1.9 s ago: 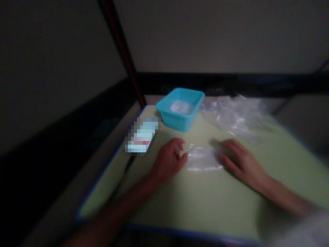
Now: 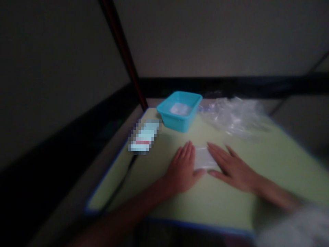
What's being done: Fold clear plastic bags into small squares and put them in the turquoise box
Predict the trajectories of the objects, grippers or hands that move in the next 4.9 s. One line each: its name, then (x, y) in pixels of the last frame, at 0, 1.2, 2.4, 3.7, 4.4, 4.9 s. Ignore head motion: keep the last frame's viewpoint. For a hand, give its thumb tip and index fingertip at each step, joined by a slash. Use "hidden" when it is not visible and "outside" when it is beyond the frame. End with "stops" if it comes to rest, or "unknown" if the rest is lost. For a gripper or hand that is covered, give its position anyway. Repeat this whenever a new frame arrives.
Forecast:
clear plastic bag: (203, 158) (200, 164) (201, 163) (199, 154) (196, 154) (201, 160)
left hand: (204, 171)/(196, 149) (192, 175)/(194, 163) (191, 170)/(195, 171) (190, 156)/(188, 135) (190, 154)/(188, 137) (197, 162)/(201, 148)
right hand: (211, 173)/(207, 147) (218, 181)/(218, 186) (217, 180)/(209, 172) (210, 160)/(208, 160) (200, 174)/(195, 151) (199, 173)/(196, 147)

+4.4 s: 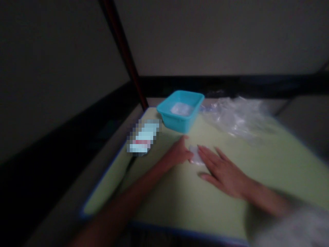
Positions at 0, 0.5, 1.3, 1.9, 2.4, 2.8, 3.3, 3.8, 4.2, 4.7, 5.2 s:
clear plastic bag: (197, 156) (202, 162) (202, 157) (203, 157) (203, 154) (207, 143) (236, 110) (217, 116) (203, 135) (198, 141) (195, 140)
turquoise plastic box: (181, 111) (181, 111) (181, 111) (181, 111) (181, 111) (180, 110) (188, 111) (204, 138) (208, 143) (207, 143) (205, 143)
left hand: (191, 156)/(189, 138) (198, 164)/(203, 150) (198, 175)/(200, 151) (195, 162)/(199, 158) (191, 146)/(188, 148) (174, 118)/(172, 125) (171, 121)/(170, 122) (172, 139)/(174, 136) (175, 141)/(176, 138) (172, 143)/(173, 140) unknown
right hand: (201, 177)/(196, 153) (200, 176)/(197, 149) (208, 172)/(203, 159) (212, 161)/(212, 165) (207, 153)/(214, 156) (213, 141)/(218, 146) (241, 107)/(247, 113) (221, 111)/(219, 111) (218, 134)/(205, 131) (207, 147)/(191, 143) (203, 148)/(204, 152)

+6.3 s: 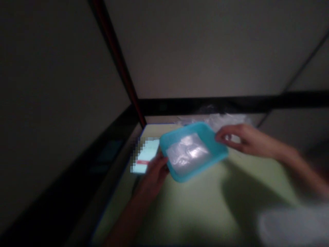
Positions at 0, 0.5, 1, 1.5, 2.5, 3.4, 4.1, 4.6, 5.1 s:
clear plastic bag: (192, 149) (199, 150) (197, 153) (197, 155) (183, 133) stops
turquoise plastic box: (193, 151) (200, 156) (203, 159) (203, 160) (181, 136) (180, 131) stops
clear plastic bag: hidden hidden hidden hidden (225, 131) (224, 145) (207, 191) (205, 190) (206, 194)
left hand: (172, 157)/(172, 152) (173, 161)/(174, 155) (175, 162)/(175, 156) (177, 164)/(177, 157) (175, 145)/(170, 149) (192, 160)/(186, 148) (188, 164)/(189, 157) (184, 162)/(177, 154) (182, 164)/(185, 157)
right hand: (223, 142)/(217, 144) (216, 153)/(214, 155) (209, 163)/(205, 165) (213, 172)/(196, 161) (229, 137)/(227, 138) (229, 139)/(227, 146) (215, 149)/(218, 154) (213, 158)/(217, 148) (222, 155)/(219, 147)

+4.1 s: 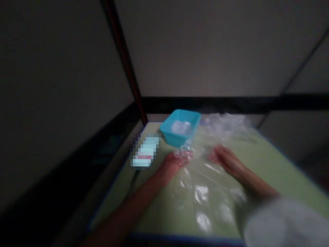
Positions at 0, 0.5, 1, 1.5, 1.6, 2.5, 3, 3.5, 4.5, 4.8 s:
clear plastic bag: (205, 187) (202, 187) (203, 190) (199, 190) (200, 194) (203, 193) (198, 180) (205, 171) (207, 177) (207, 177)
left hand: (187, 160)/(188, 154) (183, 159)/(177, 151) (181, 161)/(185, 154) (206, 208)/(216, 208) (204, 192)/(211, 187) (183, 154)/(183, 155) (185, 144)/(181, 146) (180, 207)/(183, 214) (190, 180)/(190, 184) (189, 185)/(190, 172)
right hand: (214, 147)/(217, 152) (211, 156)/(215, 147) (220, 153)/(217, 146) (214, 162)/(206, 160) (209, 170)/(199, 159) (216, 161)/(220, 162) (218, 149)/(222, 151) (240, 188)/(231, 187) (241, 184)/(243, 184) (244, 188)/(243, 178)

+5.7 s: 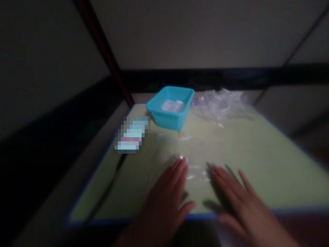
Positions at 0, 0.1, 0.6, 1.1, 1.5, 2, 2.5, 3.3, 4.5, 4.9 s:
clear plastic bag: (195, 162) (195, 161) (196, 163) (198, 163) (193, 163) (185, 164) (185, 167) (189, 167) (198, 171) (198, 182)
left hand: (188, 200)/(189, 168) (198, 202)/(198, 168) (200, 202)/(203, 172) (201, 203)/(206, 173) (193, 171)/(190, 146) (181, 135)/(179, 130) (180, 141)/(179, 138) (172, 143)/(174, 138) (211, 226)/(223, 191) (186, 164)/(182, 143)
right hand: (214, 213)/(213, 174) (208, 215)/(208, 175) (204, 230)/(203, 184) (233, 228)/(233, 187) (222, 192)/(214, 159) (201, 186)/(193, 159) (192, 165)/(187, 145) (223, 172)/(211, 157) (220, 154)/(209, 147) (201, 162)/(194, 142)

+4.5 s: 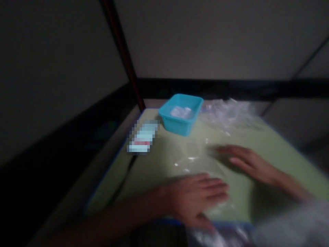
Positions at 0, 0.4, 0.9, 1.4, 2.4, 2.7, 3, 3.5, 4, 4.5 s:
clear plastic bag: (205, 177) (204, 188) (205, 190) (204, 190) (203, 158) (201, 158) (197, 156) (197, 158) (197, 157) (197, 161)
left hand: (217, 234)/(229, 200) (193, 169)/(190, 148) (200, 188)/(206, 164) (184, 179)/(194, 160) (187, 170)/(185, 177) (185, 165)/(184, 170) (181, 164)/(174, 150) (182, 169)/(169, 145) (181, 173)/(167, 143) (195, 185)/(192, 156)
right hand: (228, 162)/(216, 154) (208, 169)/(201, 149) (215, 172)/(208, 148) (233, 236)/(210, 216) (217, 146)/(215, 156) (218, 159)/(223, 162) (215, 154)/(219, 156) (214, 160)/(215, 149) (216, 161)/(217, 146) (209, 178)/(203, 155)

